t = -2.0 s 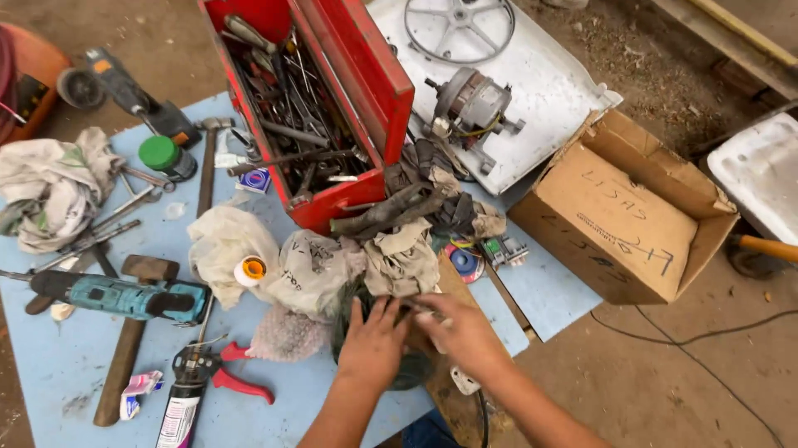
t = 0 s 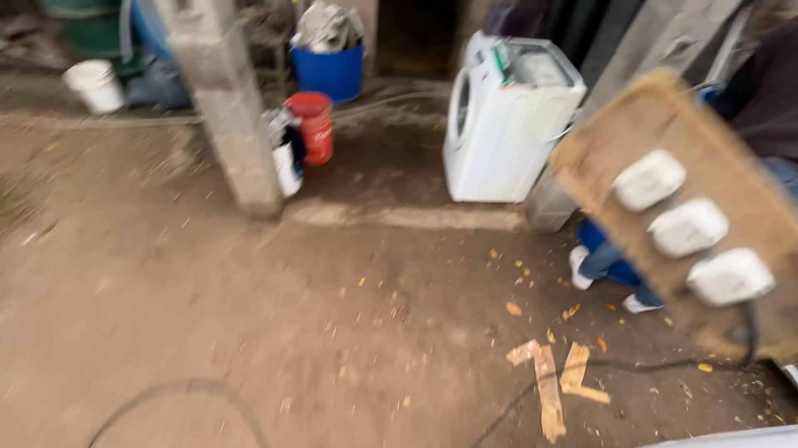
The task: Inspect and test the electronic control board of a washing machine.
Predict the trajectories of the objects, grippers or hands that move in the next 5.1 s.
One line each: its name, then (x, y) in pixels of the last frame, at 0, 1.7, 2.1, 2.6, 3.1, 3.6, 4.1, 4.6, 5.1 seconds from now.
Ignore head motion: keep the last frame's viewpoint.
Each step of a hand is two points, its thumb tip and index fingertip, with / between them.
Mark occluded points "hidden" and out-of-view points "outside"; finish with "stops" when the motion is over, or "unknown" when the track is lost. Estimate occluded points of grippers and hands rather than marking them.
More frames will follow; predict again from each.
wooden power strip with three sockets: (686, 224) (569, 45) (565, 66) (570, 44) (570, 44) (570, 44) (570, 44) (576, 56) (569, 71)
white power cord with plug: hidden (525, 109) (525, 109) (520, 94) (552, 41) (510, 45) (535, 53) (560, 2) (530, 70)
right hand: (765, 258)/(770, 272) (599, 56)/(604, 79) (591, 83)/(595, 98) (525, 78)/(525, 87) (551, 24)/(548, 27) (506, 43)/(506, 49) (545, 79)/(542, 85) (565, 52)/(575, 56) (487, 105)/(497, 116)

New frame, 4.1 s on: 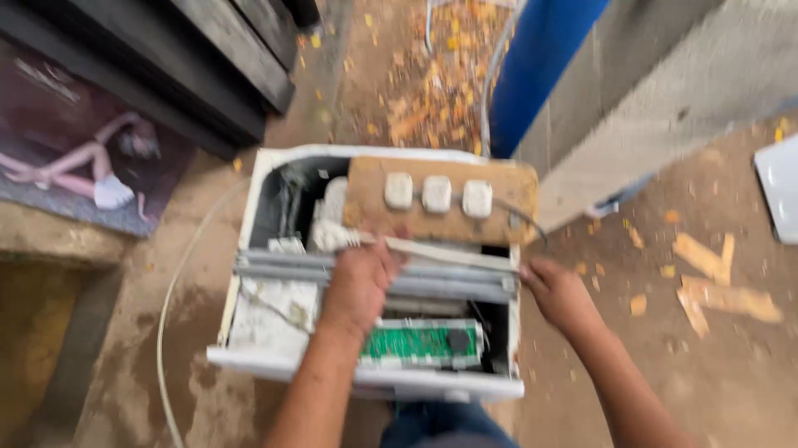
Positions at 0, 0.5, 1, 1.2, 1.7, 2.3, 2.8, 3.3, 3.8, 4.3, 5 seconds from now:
wooden power strip with three sockets: (439, 199) (436, 177) (446, 195) stops
white power cord with plug: (393, 245) (329, 188) (386, 240) (389, 238) (395, 235) (400, 244) (414, 242) (399, 235) stops
left hand: (379, 244)/(388, 232) (306, 147)/(316, 147) (407, 179)/(401, 180) (412, 176)/(408, 177) (408, 182)/(408, 176) (433, 187)/(408, 175) (443, 181)/(407, 169) (367, 280)/(355, 278) (351, 402)/(338, 379) (372, 396)/(353, 365) (380, 396)/(357, 368)
right hand: (521, 269)/(516, 270) (471, 216)/(472, 194) (529, 378)/(539, 352) (539, 377)/(548, 356) (546, 378)/(553, 359) (554, 376)/(558, 358) (530, 378)/(534, 355) (480, 369)/(493, 335) (457, 366)/(480, 331) (461, 366)/(479, 338) (461, 368)/(478, 340)

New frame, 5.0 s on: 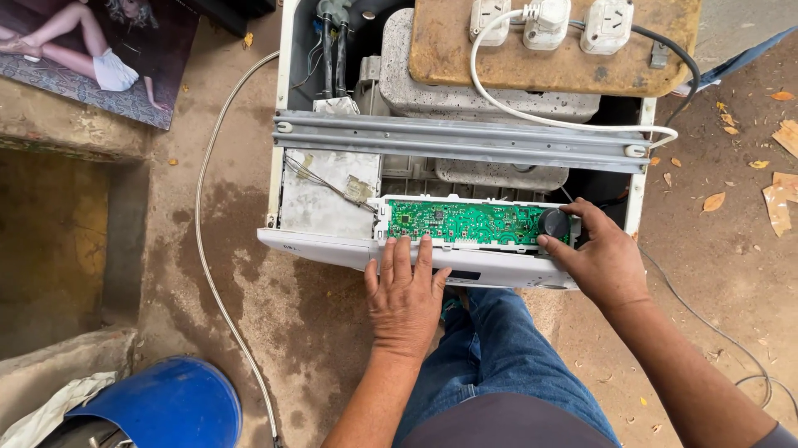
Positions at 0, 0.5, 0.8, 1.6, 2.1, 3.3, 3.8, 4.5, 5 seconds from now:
right hand: (542, 243)/(565, 213) (544, 241)/(565, 211) (544, 242)/(565, 211) (544, 242)/(564, 212) (543, 243)/(563, 204) (543, 239)/(574, 199) stops

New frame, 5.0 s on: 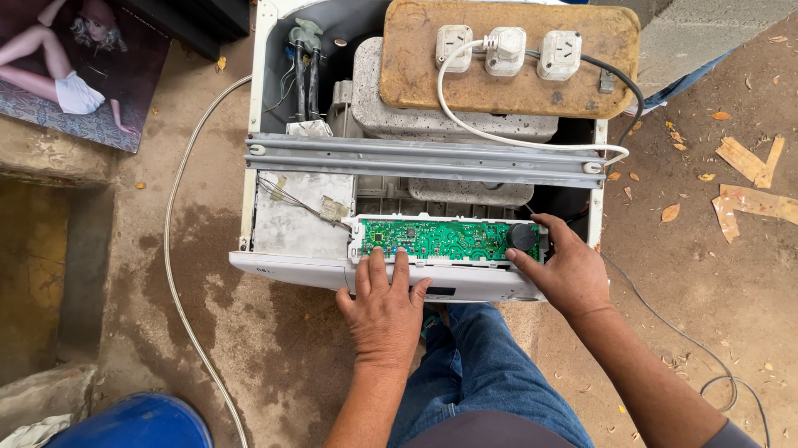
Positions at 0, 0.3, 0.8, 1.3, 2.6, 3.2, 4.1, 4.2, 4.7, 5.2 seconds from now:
left hand: (428, 281)/(399, 252) (430, 279)/(400, 253) (430, 280)/(400, 253) (387, 258)/(364, 236) (352, 210)/(337, 236) stops
right hand: (512, 256)/(537, 220) (511, 255)/(534, 221) (511, 256)/(533, 222) (512, 260)/(533, 224) (509, 245)/(538, 217) (509, 245)/(537, 220) (515, 243)/(545, 216) stops

